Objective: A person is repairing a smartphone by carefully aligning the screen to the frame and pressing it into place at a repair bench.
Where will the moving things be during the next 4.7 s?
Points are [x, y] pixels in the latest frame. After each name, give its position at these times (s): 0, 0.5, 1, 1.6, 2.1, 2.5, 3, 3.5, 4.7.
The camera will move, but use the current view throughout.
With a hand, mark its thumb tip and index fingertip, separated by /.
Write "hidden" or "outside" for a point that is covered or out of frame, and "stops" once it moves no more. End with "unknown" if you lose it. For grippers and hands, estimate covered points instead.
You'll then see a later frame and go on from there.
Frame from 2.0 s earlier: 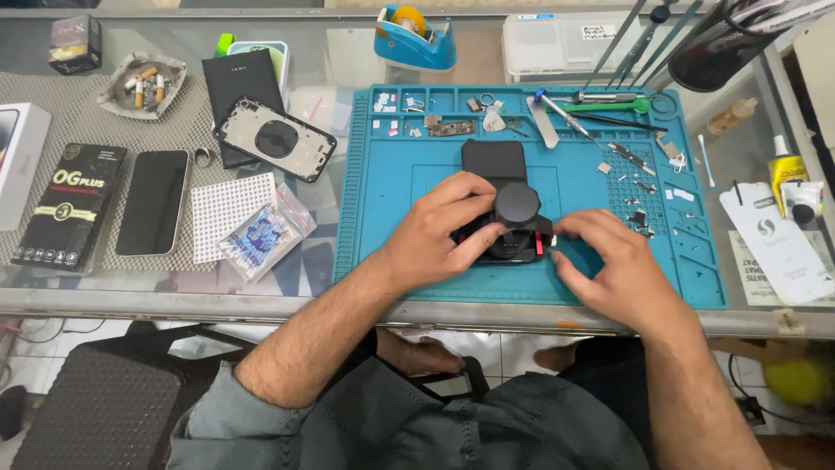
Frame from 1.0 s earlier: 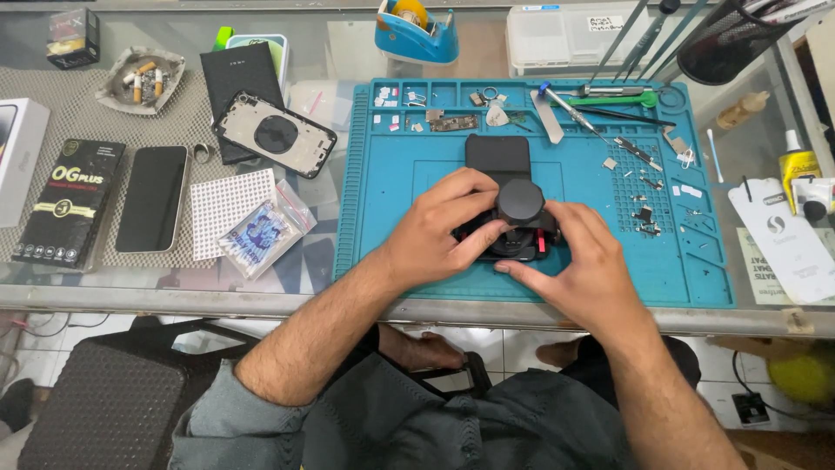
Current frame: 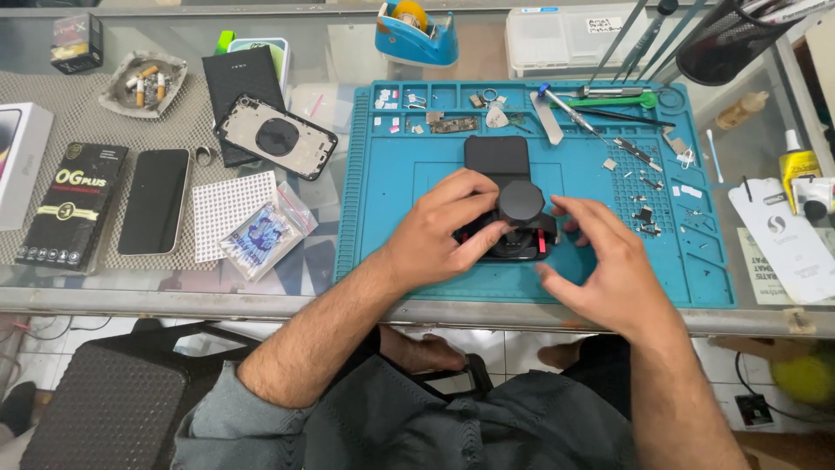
right hand: [538, 270]/[552, 204] [558, 255]/[557, 225] [557, 251]/[556, 229] [576, 210]/[555, 163] [519, 161]/[521, 136] [520, 163]/[517, 136] [522, 165]/[522, 136] [561, 246]/[552, 219] [555, 252]/[552, 215]

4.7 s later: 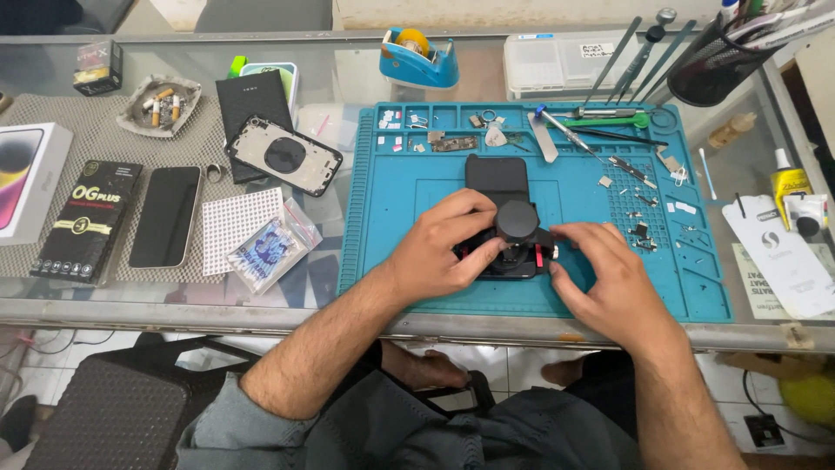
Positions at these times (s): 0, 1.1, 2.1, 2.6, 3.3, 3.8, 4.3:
right hand: [554, 266]/[550, 231] [516, 285]/[539, 230] [541, 242]/[538, 210] [555, 262]/[550, 238] [552, 270]/[550, 242] [557, 260]/[549, 246] [503, 292]/[562, 206]

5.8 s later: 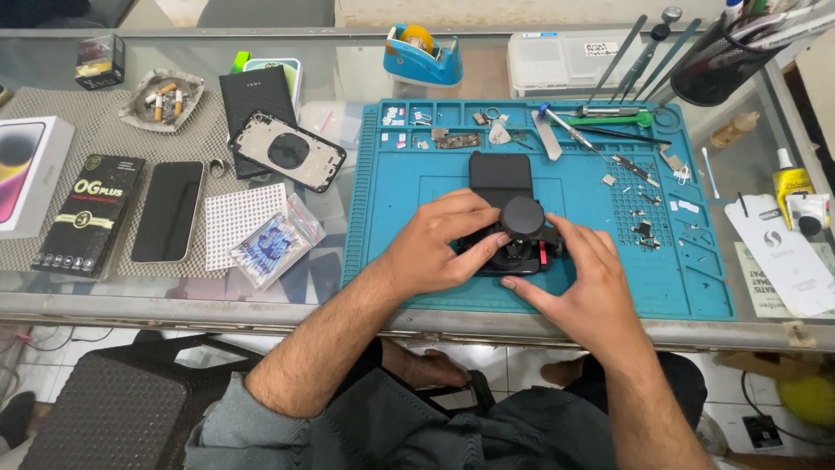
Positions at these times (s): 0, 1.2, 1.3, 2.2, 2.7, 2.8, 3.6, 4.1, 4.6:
left hand: [505, 236]/[508, 218] [505, 239]/[506, 215] [504, 236]/[504, 214] [488, 235]/[499, 218] [498, 235]/[502, 218] [498, 234]/[502, 217] stops
right hand: [508, 285]/[548, 216] [560, 259]/[556, 240] [561, 259]/[556, 240] [560, 261]/[556, 241] [560, 259]/[554, 242] [560, 258]/[555, 241] [565, 256]/[555, 238] [540, 235]/[536, 214] [533, 235]/[526, 214]

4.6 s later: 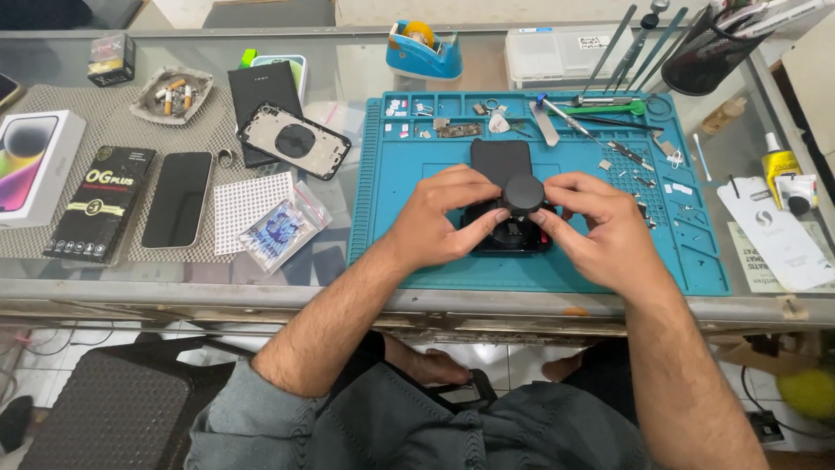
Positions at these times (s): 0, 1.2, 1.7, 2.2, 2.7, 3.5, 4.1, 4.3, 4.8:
right hand: [532, 213]/[526, 193] [534, 211]/[528, 192] [533, 210]/[527, 192] [532, 213]/[526, 195] [534, 214]/[530, 196] [522, 237]/[530, 205] [517, 226]/[531, 207] [522, 219]/[530, 206] [560, 202]/[547, 159]

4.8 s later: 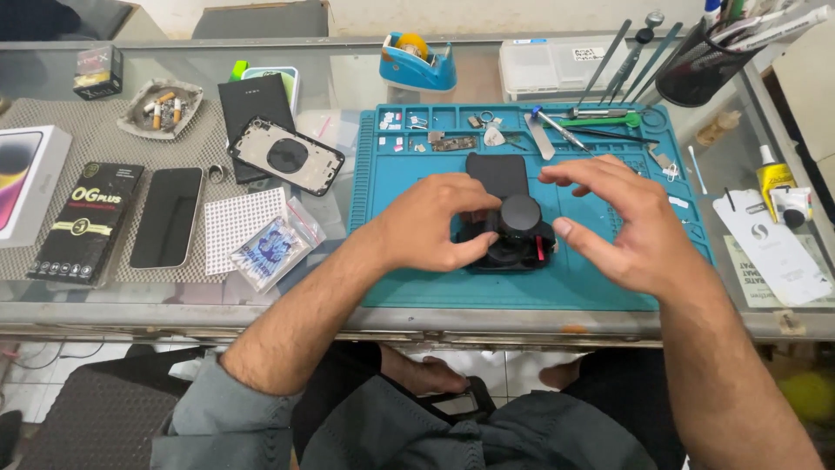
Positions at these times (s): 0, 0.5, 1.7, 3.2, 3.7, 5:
left hand: [495, 239]/[502, 218] [492, 240]/[492, 225] [489, 241]/[489, 235] [490, 238]/[490, 229] stops
right hand: [556, 221]/[542, 177] [555, 261]/[552, 236] [520, 249]/[538, 205] [510, 243]/[499, 191] [516, 242]/[507, 201] [505, 249]/[515, 200]

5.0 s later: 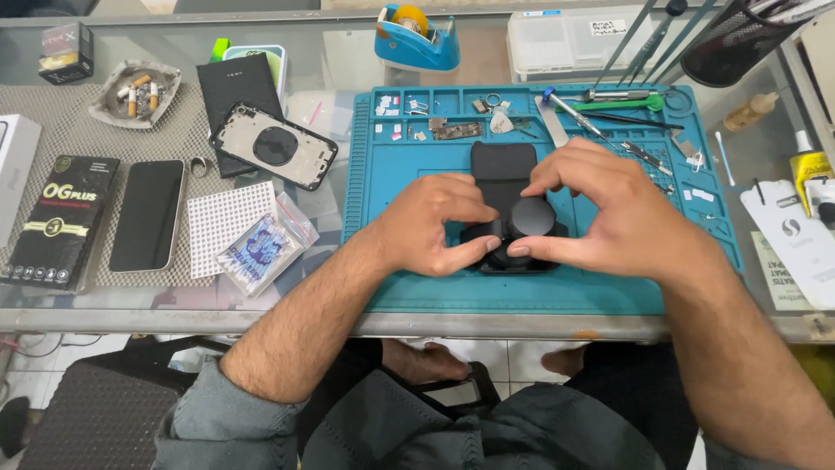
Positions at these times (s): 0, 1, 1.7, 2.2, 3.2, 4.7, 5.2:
left hand: [499, 241]/[499, 227] [500, 242]/[498, 231] [498, 241]/[496, 229] [498, 241]/[496, 230] [499, 242]/[495, 231] [489, 270]/[474, 237] [495, 282]/[476, 236]
right hand: [515, 256]/[526, 201] [519, 258]/[517, 205] [513, 262]/[516, 200] [519, 256]/[513, 200] [519, 253]/[512, 203] [528, 241]/[514, 203] [538, 232]/[523, 192]

